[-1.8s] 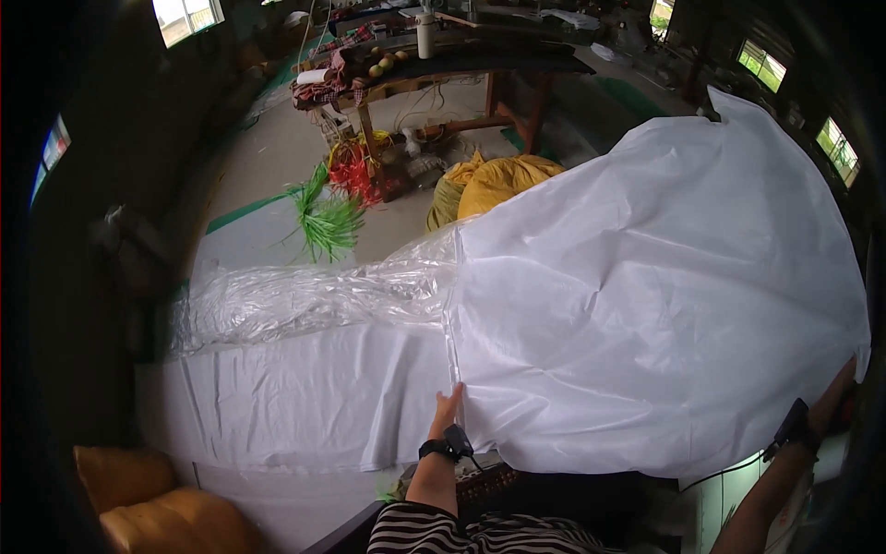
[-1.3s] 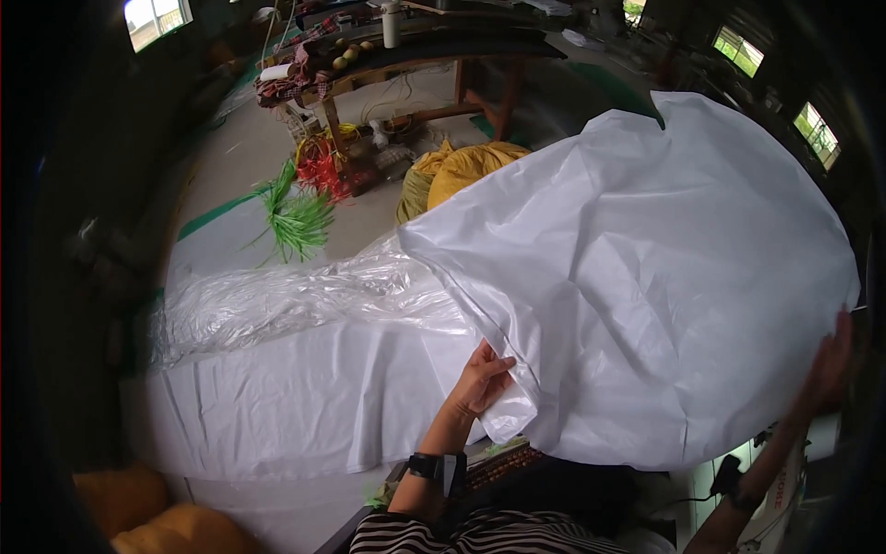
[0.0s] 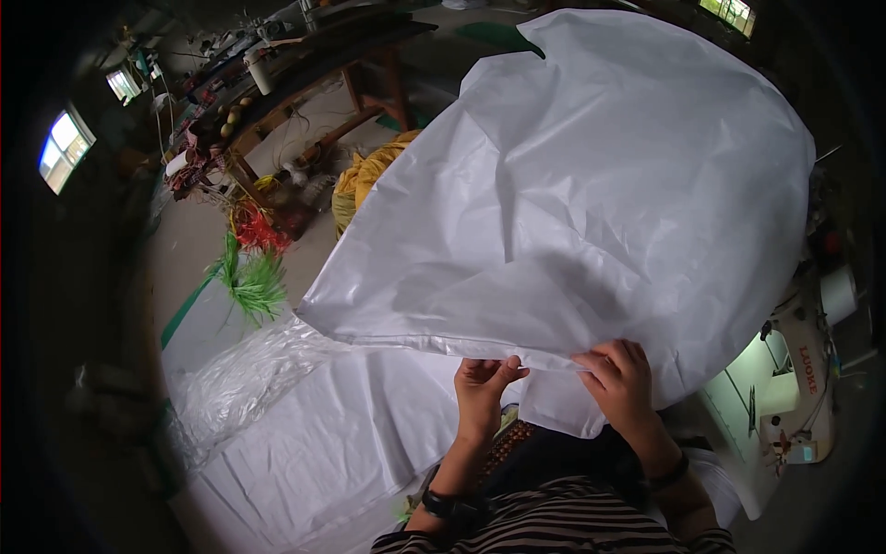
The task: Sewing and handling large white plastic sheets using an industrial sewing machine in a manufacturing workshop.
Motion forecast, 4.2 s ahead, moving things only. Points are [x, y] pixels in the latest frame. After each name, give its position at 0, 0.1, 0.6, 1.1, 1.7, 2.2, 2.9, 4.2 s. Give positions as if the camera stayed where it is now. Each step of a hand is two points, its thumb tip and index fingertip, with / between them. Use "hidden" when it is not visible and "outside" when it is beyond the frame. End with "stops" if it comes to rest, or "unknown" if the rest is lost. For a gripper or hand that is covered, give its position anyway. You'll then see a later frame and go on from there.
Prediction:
large white plastic sheet: [581, 215] [585, 217] [601, 222] [633, 210] [615, 228] [587, 233] [624, 230] [639, 249]
left hand: [514, 359]/[502, 351] [513, 359]/[504, 351] [469, 326]/[456, 305] [523, 220]/[496, 183] [718, 302]/[709, 256] [673, 357]/[680, 335] [435, 304]/[436, 298] [494, 286]/[456, 248]
right hand: [583, 371]/[577, 353] [586, 372]/[579, 360] [586, 355]/[588, 350] [647, 345]/[640, 355] [709, 398]/[713, 381] [558, 225]/[550, 223] [684, 243]/[673, 229] [826, 171]/[818, 155]

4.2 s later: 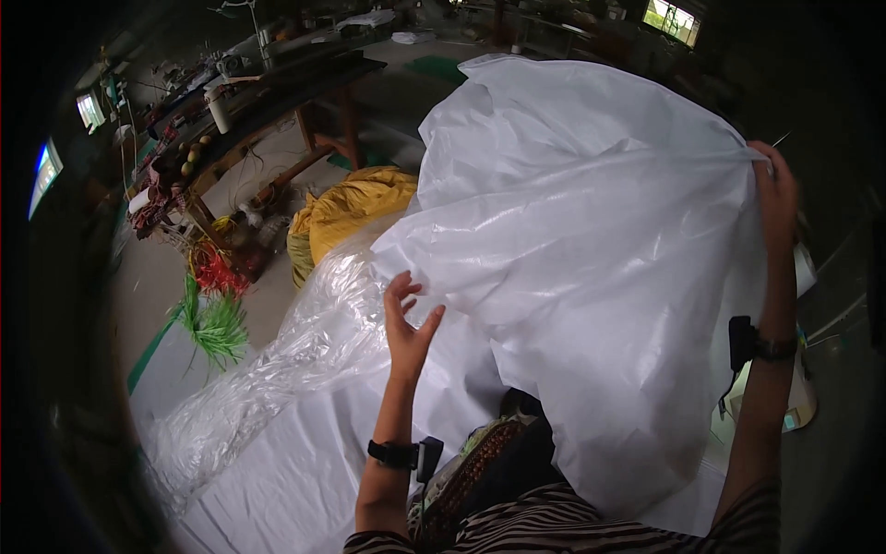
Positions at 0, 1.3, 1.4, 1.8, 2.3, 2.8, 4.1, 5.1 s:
large white plastic sheet: [581, 263] [525, 264] [521, 266] [530, 260] [531, 260] [523, 262] [510, 236] [531, 221]
left hand: [446, 313]/[408, 279] [315, 348]/[316, 347] [314, 352]/[314, 349] [318, 377]/[319, 369] [311, 375]/[318, 363] [312, 376]/[317, 367] [362, 404]/[365, 420] [608, 298]/[614, 291]
right hand: [759, 161]/[751, 147] [609, 308]/[609, 279] [605, 302]/[605, 273] [640, 312]/[647, 278] [648, 400]/[652, 399] [649, 395]/[656, 400] [641, 405]/[646, 397] [655, 404]/[668, 374]

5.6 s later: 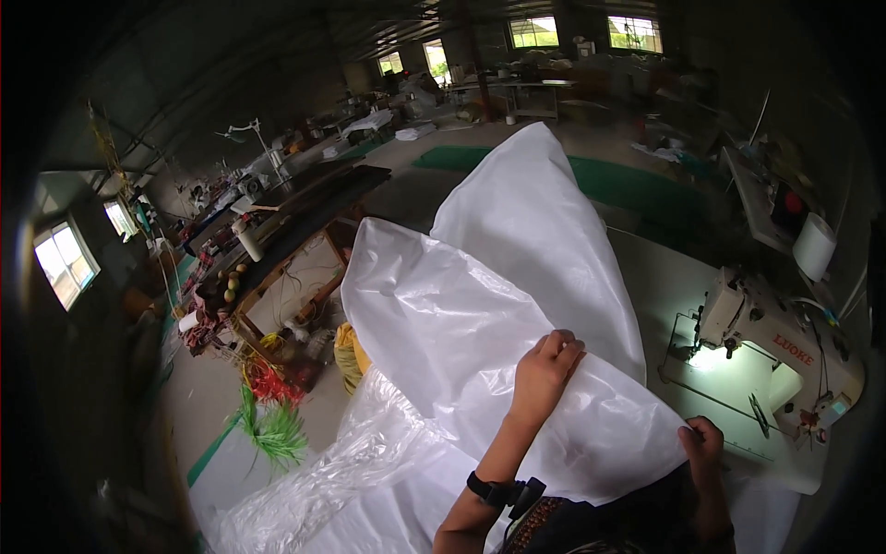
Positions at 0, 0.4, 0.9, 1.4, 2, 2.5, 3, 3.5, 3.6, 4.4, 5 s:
large white plastic sheet: [498, 319] [528, 332] [522, 324] [540, 301] [560, 300] [553, 314] [527, 324] [522, 328] [522, 324] [520, 335] [512, 333]
left hand: [577, 354]/[578, 347] [389, 303]/[358, 278] [281, 277]/[279, 270] [576, 470]/[565, 448] [597, 482]/[589, 454] [474, 488]/[473, 476] [355, 496]/[350, 491] [329, 472]/[332, 464] [324, 462]/[329, 455] [376, 377]/[353, 367] [383, 332]/[378, 323]
right hand: [682, 433]/[684, 435] [696, 419]/[699, 423] [701, 273]/[706, 275] [645, 139]/[651, 139] [684, 148]/[689, 150] [709, 151]/[714, 157] [717, 165]/[712, 162] [716, 186]/[710, 186] [715, 191]/[714, 196] [702, 466]/[708, 455] [636, 436]/[639, 413]

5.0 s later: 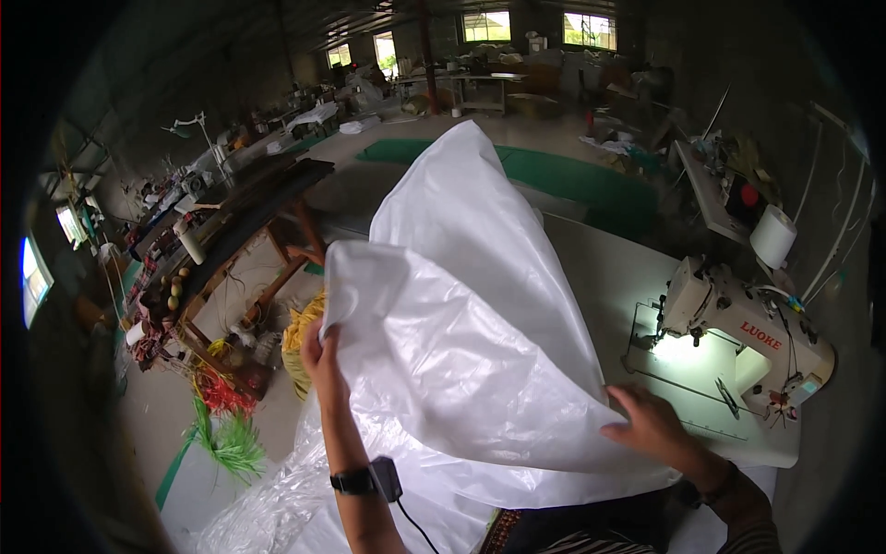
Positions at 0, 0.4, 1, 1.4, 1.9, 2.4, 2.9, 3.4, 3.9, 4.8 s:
large white plastic sheet: [471, 332] [449, 354] [437, 363] [441, 387] [430, 390] [425, 399] [415, 384] [509, 340] [466, 364] [531, 357]
left hand: [331, 336]/[325, 327] [286, 505]/[283, 497] [458, 393]/[442, 381] [454, 434]/[457, 422] [415, 471]/[420, 456] [399, 481]/[370, 471] [566, 413]/[568, 378] [341, 385]/[320, 385] [472, 278]/[457, 269] [386, 252]/[379, 211]
right hand: [610, 430]/[610, 406] [574, 519]/[564, 509] [553, 489]/[539, 481] [539, 376]/[530, 372] [509, 256]/[505, 249] [547, 262]/[548, 257] [574, 387]/[563, 344] [752, 241]/[757, 229] [628, 369]/[642, 302] [714, 342]/[710, 330]

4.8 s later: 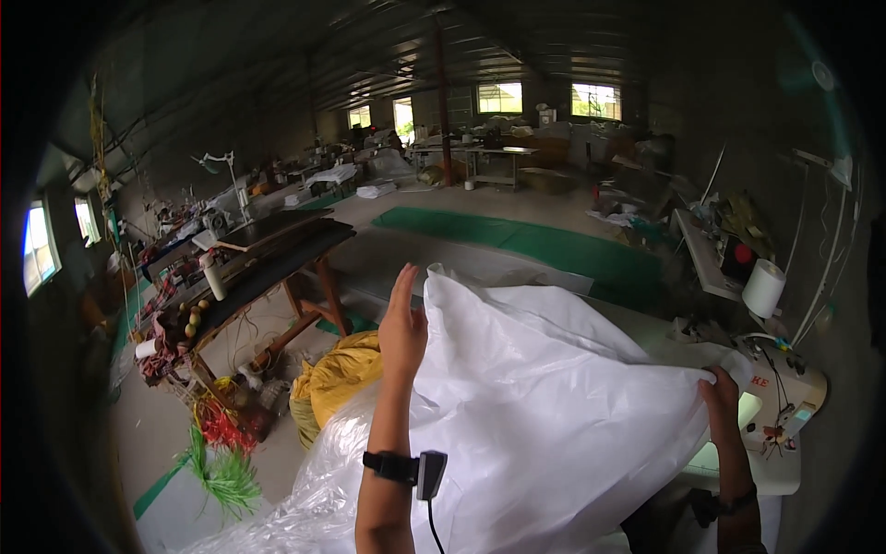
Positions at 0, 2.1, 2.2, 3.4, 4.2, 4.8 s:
large white plastic sheet: [540, 409] [554, 437] [552, 436] [560, 422] [568, 418] [561, 414]
left hand: [420, 314]/[418, 278] [585, 313]/[588, 306] [587, 314]/[591, 308] [633, 400]/[634, 389] [616, 417]/[617, 393] [598, 385]/[598, 362]
right hand: [701, 385]/[697, 376] [618, 502]/[604, 507] [614, 507]/[598, 512] [658, 487]/[653, 479] [645, 490]/[640, 479] [618, 477]/[621, 458]

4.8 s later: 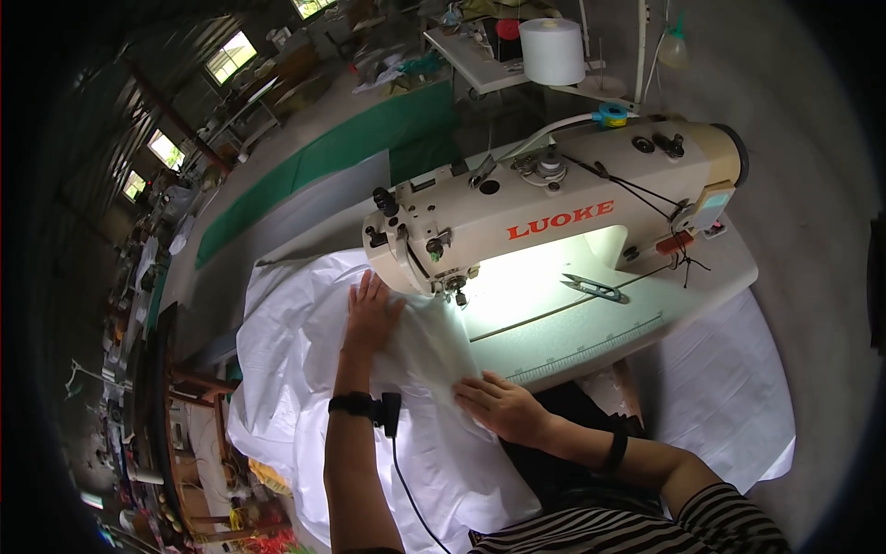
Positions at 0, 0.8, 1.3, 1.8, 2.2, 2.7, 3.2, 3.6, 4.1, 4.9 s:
large white plastic sheet: [367, 388] [355, 387] [346, 382] [337, 385] [329, 383] [327, 385] [323, 395] [319, 398] [331, 368] [299, 271]
dark metal thread snips: [592, 287] [592, 287] [592, 287] [592, 287] [592, 287] [592, 287] [585, 287] [467, 325] [517, 309] [600, 280]
left hand: [400, 306]/[383, 279] [373, 327]/[355, 303] [439, 375]/[432, 346] [426, 334]/[418, 309] [447, 366]/[448, 350] [427, 338]/[432, 316] [392, 356]/[391, 332] [396, 382]/[393, 360] [296, 428]/[277, 425] [222, 399]/[211, 396]
right hand: [475, 417]/[461, 397] [471, 426]/[453, 405] [475, 427]/[456, 402] [464, 400]/[447, 378] [465, 409]/[457, 378] [437, 377]/[433, 345] [602, 293]/[599, 282] [476, 329]/[484, 323] [416, 372]/[418, 368] [600, 295]/[610, 292]

